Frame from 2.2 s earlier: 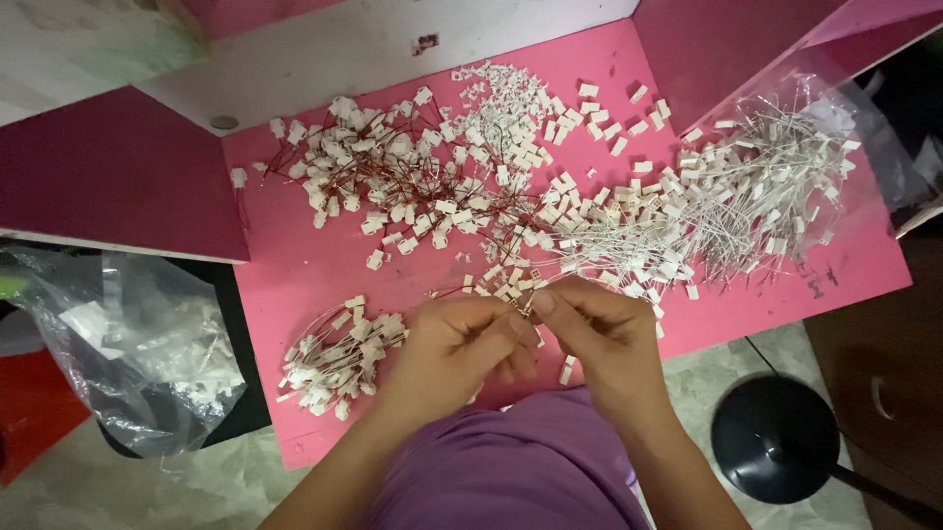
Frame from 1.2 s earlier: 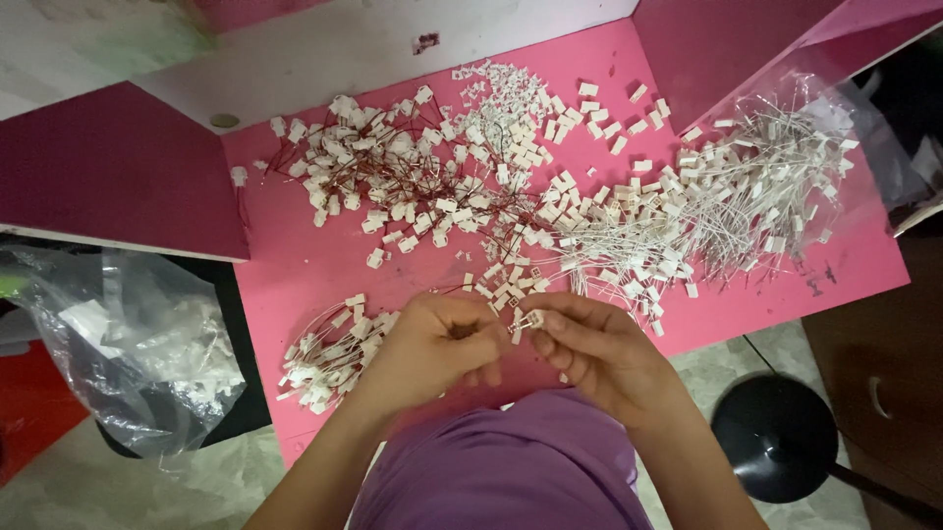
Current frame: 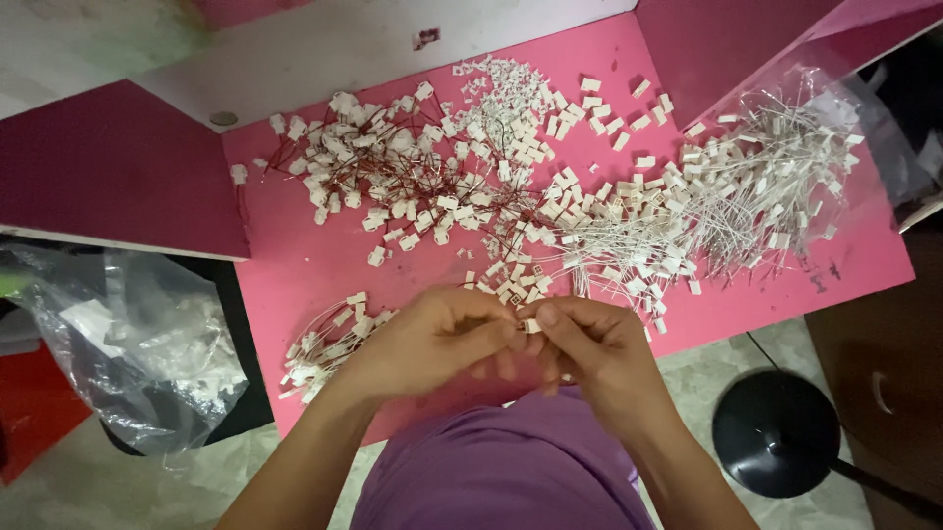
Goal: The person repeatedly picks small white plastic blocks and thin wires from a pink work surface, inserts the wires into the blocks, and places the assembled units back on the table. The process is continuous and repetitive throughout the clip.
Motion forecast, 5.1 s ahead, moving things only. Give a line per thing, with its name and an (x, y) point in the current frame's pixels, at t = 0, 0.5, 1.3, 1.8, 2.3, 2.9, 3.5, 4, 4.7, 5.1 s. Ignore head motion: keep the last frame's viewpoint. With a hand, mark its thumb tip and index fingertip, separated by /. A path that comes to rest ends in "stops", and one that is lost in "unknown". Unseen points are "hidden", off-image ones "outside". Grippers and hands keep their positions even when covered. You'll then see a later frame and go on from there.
small white plastic block: (532, 325) (527, 331) (524, 312) (537, 303) (546, 294) (542, 304) (541, 310) (573, 331) (581, 336) (573, 333)
white connector with red wires: (517, 327) (500, 329) (480, 331) hidden hidden hidden hidden (532, 380) (540, 419) (526, 368)
white connector with white wires: hidden hidden hidden hidden hidden hidden hidden (563, 265) (560, 288) (564, 287)
left hand: (509, 333)/(513, 351) (509, 333)/(501, 343) (491, 270)/(489, 266) (525, 290)/(530, 271) (535, 313)/(537, 287) (529, 319)/(535, 295) (528, 322)/(533, 302) (539, 267)/(537, 266) (548, 243)/(569, 249) (543, 257)/(556, 267)
right hand: (548, 311)/(524, 319) (539, 317)/(521, 324) (526, 297)/(515, 294) (542, 291)/(526, 296) (567, 288)/(557, 290) (560, 296)/(554, 300) (556, 301)/(551, 308) (572, 308)/(568, 326) (565, 304)/(547, 321) (567, 306)/(554, 318)

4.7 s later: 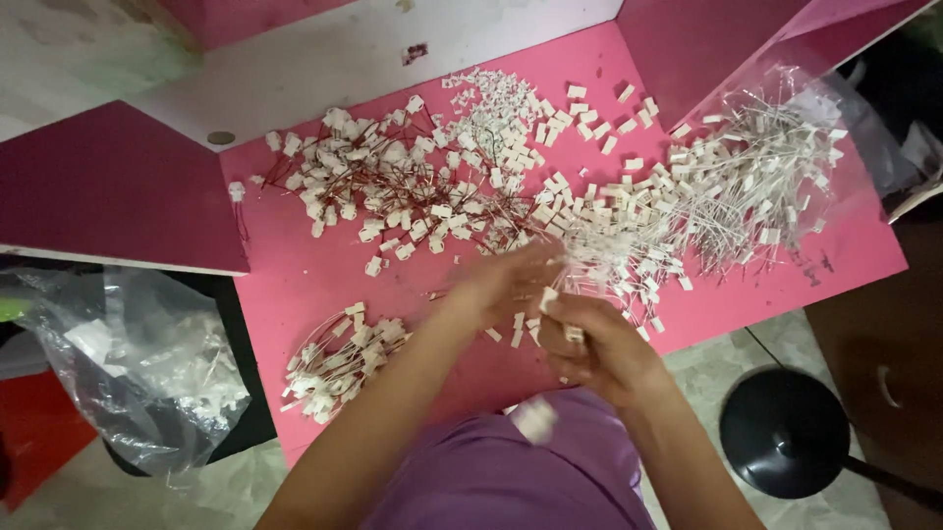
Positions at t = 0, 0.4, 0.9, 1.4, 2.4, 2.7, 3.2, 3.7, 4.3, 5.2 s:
small white plastic block: (573, 334) (565, 332) (512, 405) (584, 317) (583, 329) (583, 332) (565, 312) (565, 313) (548, 307) (531, 301)
white connector with red wires: (536, 418) (521, 369) (502, 437) (524, 358) (515, 368) (515, 370) (543, 321) (543, 319) (518, 333) (492, 348)
white connector with white wires: (553, 290) (555, 287) (508, 310) (543, 289) (547, 300) (551, 302) (546, 302) (544, 314) (523, 321) (502, 328)
left hand: (539, 246)/(561, 251) (533, 259)/(547, 269) (522, 247)/(542, 253) (540, 281)/(557, 288) (531, 313)/(530, 315) (534, 316)/(536, 323) (527, 318)/(523, 321) (528, 329)/(515, 338) (539, 330)/(524, 334) (450, 266)/(450, 265)
right hand: (556, 303)/(539, 321) (559, 306)/(546, 318) (498, 378)/(513, 389) (584, 280)/(570, 272) (577, 292)/(569, 288) (577, 290)/(569, 290) (577, 290)/(565, 297) (582, 287)/(556, 301) (545, 300)/(532, 306) (536, 299)/(530, 313)

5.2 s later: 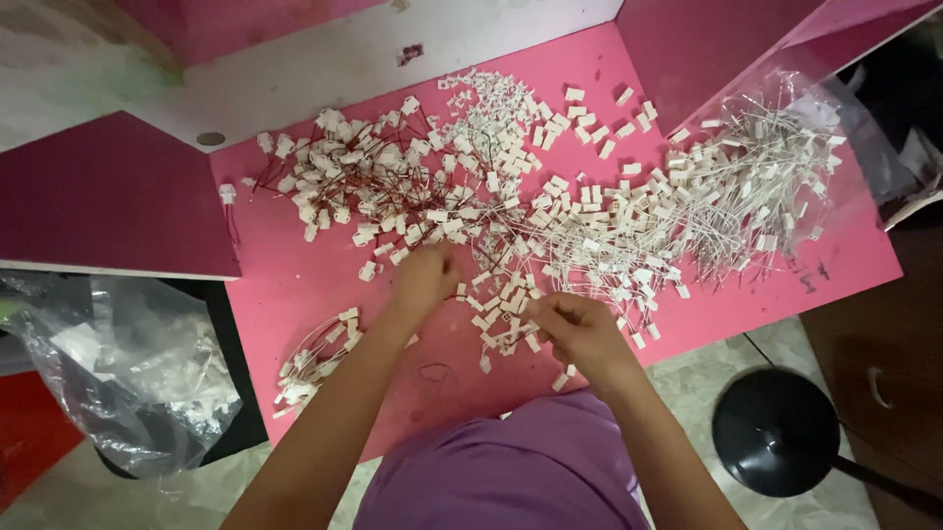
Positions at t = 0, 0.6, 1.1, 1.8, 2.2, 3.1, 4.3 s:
small white plastic block: (528, 308) (530, 309) (532, 304) (439, 335) (403, 340) (403, 340) hidden
white connector with red wires: (488, 356) (491, 337) (495, 317) (403, 391) hidden hidden hidden
white connector with white wires: (498, 336) (502, 322) (505, 308) (400, 370) hidden hidden hidden
white connector with red wires: hidden hidden hidden hidden hidden (405, 251) (480, 351)
left hand: (446, 269)/(446, 267) (515, 301)/(514, 282) (520, 316)/(521, 292) (418, 345)/(422, 329) (375, 291)/(372, 287) (404, 229)/(413, 243) (505, 299)/(514, 287)
right hand: (533, 307)/(526, 321) (536, 293)/(526, 306) (550, 290)/(538, 293) (483, 338)/(472, 336) (530, 275)/(522, 279) (518, 328)/(522, 283) (551, 289)/(533, 284)

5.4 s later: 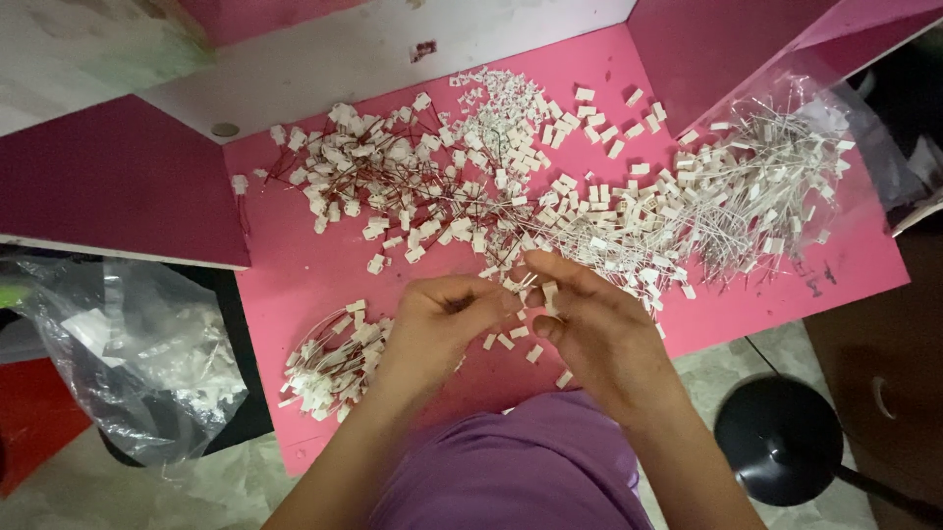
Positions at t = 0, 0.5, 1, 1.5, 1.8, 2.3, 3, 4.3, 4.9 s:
small white plastic block: (550, 296) (549, 321) (530, 325) (528, 318) (524, 323) (552, 328) (535, 330) (536, 320) (550, 336)
white connector with red wires: (519, 289) (521, 329) (514, 328) (476, 372) (453, 398) (499, 375) (476, 391) hidden (492, 337)
left hand: (505, 305)/(515, 304) (496, 335)/(500, 337) (503, 338)/(500, 342) (505, 328)/(502, 339) (500, 325)/(500, 337) (479, 283)/(481, 279) (526, 303)/(529, 291) (522, 337)/(532, 306) (506, 278)/(509, 280)
right hand: (561, 294)/(533, 261) (570, 306)/(540, 307) (547, 310)/(526, 313) (542, 304)/(522, 303) (535, 312)/(517, 310) (561, 308)/(546, 324) (544, 305)/(529, 313) (555, 303)/(548, 309) (561, 320)/(548, 330)

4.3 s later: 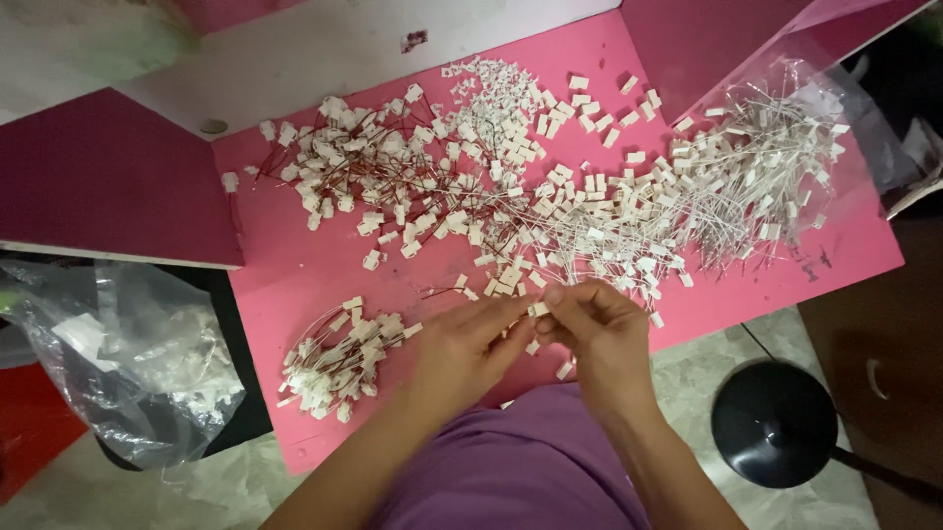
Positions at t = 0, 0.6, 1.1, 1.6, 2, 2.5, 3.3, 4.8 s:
small white plastic block: (539, 309) (553, 326) (548, 316) (550, 364) (598, 312) (592, 282) (574, 286) (564, 288)
white connector with red wires: hidden (494, 328) (505, 372) (533, 421) (581, 398) (564, 286) (554, 287) hidden
white connector with white wires: hidden (516, 264) (545, 273) (513, 315) (517, 340) (507, 274) (517, 265) (527, 277)
left hand: (526, 326)/(535, 295) (506, 269)/(509, 270) (539, 276)/(535, 284) (513, 259)/(526, 258) (559, 303)/(562, 310) (542, 296)/(542, 293) (539, 290)/(536, 291) (542, 284)/(544, 261)
right hand: (558, 291)/(551, 298) (563, 309)/(550, 320) (545, 287)/(527, 292) (533, 336)/(521, 335) (585, 269)/(571, 267) (607, 264)/(588, 271) (595, 274)/(570, 272) (585, 280)/(563, 275)

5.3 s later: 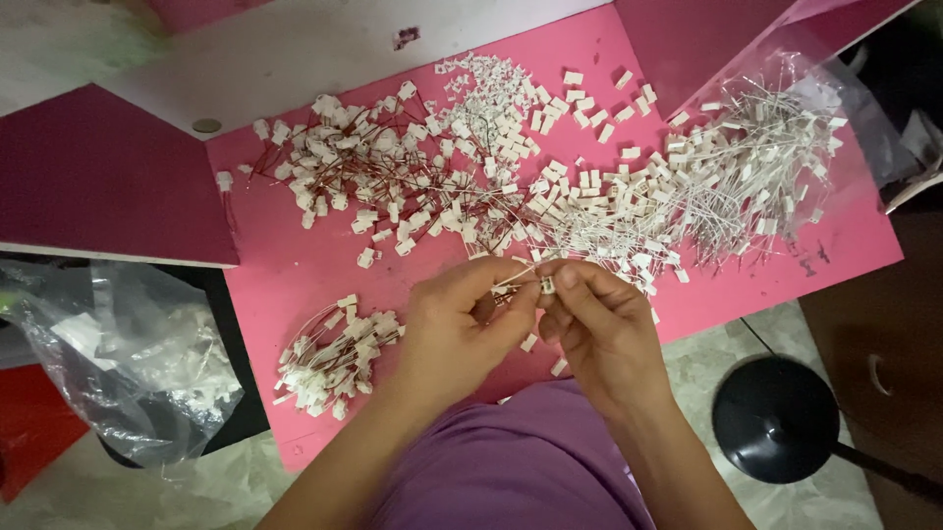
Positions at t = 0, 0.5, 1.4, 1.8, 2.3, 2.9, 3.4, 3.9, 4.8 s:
small white plastic block: (548, 286) (553, 285) (552, 293) (549, 294) (538, 297) (534, 317) (528, 332) (529, 352) (528, 322)
white connector with red wires: hidden (529, 288) (531, 295) (530, 297) hidden hidden (487, 334) (495, 372) (499, 335)
white connector with white wires: (511, 278) (509, 286) (491, 307) (490, 308) (505, 303) (509, 314) (454, 349) (479, 378) (481, 336)
left hand: (527, 292)/(528, 271) (529, 305)/(527, 270) (517, 307)/(502, 307) (518, 310)/(499, 315) (521, 304)/(518, 299) (521, 330)/(519, 325) (479, 288)/(490, 287) (473, 271)/(476, 267) (494, 272)/(496, 267)
right hand: (572, 274)/(545, 272) (574, 273)/(552, 267) (572, 282)/(551, 280) (567, 284)/(549, 278) (552, 284)/(533, 280) (546, 304)/(529, 311) (536, 315)/(523, 326) (529, 335)/(526, 351) (534, 309)/(524, 316)

